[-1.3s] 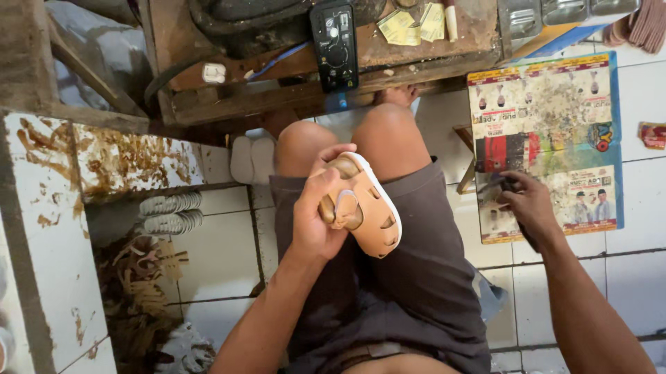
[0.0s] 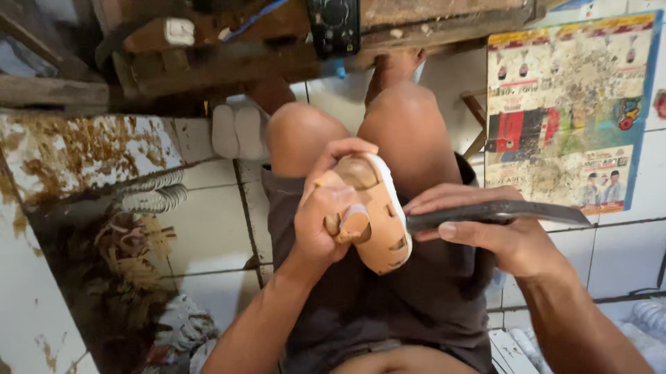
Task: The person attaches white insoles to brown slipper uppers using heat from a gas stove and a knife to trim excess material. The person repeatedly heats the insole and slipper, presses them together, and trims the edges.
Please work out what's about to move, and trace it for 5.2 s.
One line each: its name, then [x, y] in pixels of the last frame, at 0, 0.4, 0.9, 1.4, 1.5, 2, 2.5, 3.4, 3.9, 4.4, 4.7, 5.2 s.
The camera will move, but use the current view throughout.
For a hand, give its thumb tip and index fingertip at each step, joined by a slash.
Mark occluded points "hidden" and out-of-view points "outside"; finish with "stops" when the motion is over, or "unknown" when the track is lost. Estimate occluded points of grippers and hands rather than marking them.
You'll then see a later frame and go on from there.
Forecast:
tan sandal with white sole: [373, 213] [380, 215] [373, 210] [408, 321] [397, 269] [390, 214] [376, 220] [374, 214] [373, 217] [368, 209] stops
dark cobbler's hammer: [489, 213] [502, 242] [507, 254] [520, 249] [516, 233] [518, 165] [514, 150] [497, 210] [496, 236] [489, 254] [492, 239] [495, 224]
left hand: [340, 193]/[365, 149] [342, 193]/[362, 153] [319, 180]/[339, 151] [415, 339]/[423, 270] [414, 305]/[405, 242] [411, 244]/[388, 194] [393, 214]/[384, 184] [375, 183]/[375, 164] [370, 187]/[374, 163] [373, 188]/[365, 164] [374, 191]/[360, 162] [367, 183]/[364, 159]
right hand: [446, 228]/[420, 212] [452, 247]/[432, 227] [472, 257]/[443, 229] [503, 255]/[450, 234] [491, 240]/[443, 223] [461, 198]/[430, 182] [467, 174]/[431, 159] [449, 224]/[428, 201] [454, 242]/[429, 222] [432, 247]/[420, 220] [431, 240]/[415, 215] [435, 235]/[417, 210]

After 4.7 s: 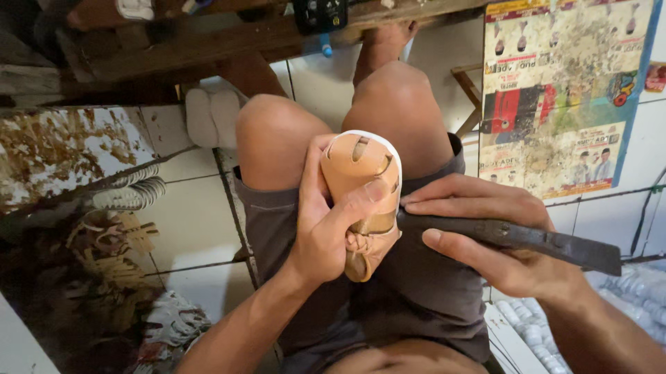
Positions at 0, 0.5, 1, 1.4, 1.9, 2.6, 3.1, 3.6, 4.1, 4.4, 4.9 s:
tan sandal with white sole: [363, 204] [366, 207] [364, 204] [365, 206] [365, 209] [380, 202] [394, 210] [381, 236] [324, 195] [342, 244] [353, 211]
dark cobbler's hammer: [503, 235] [506, 219] [503, 210] [509, 196] [507, 189] [535, 183] [548, 158] [601, 113] [560, 261] [564, 282] [575, 270]
left hand: [375, 188]/[356, 154] [367, 179]/[361, 150] [374, 177]/[364, 154] [378, 182]/[363, 157] [378, 184]/[369, 157] [406, 220]/[380, 179] [419, 233]/[397, 189] [368, 249]/[319, 170] [352, 203]/[206, 108] [403, 231]/[173, 160] [371, 205]/[288, 116]
right hand: [436, 236]/[418, 209] [441, 231]/[421, 204] [437, 206]/[420, 181] [436, 194]/[424, 165] [450, 196]/[428, 172] [469, 201]/[442, 176] [469, 202]/[432, 177] [534, 166]/[479, 146] [537, 254]/[478, 194] [526, 279]/[481, 210] [541, 280]/[489, 208]

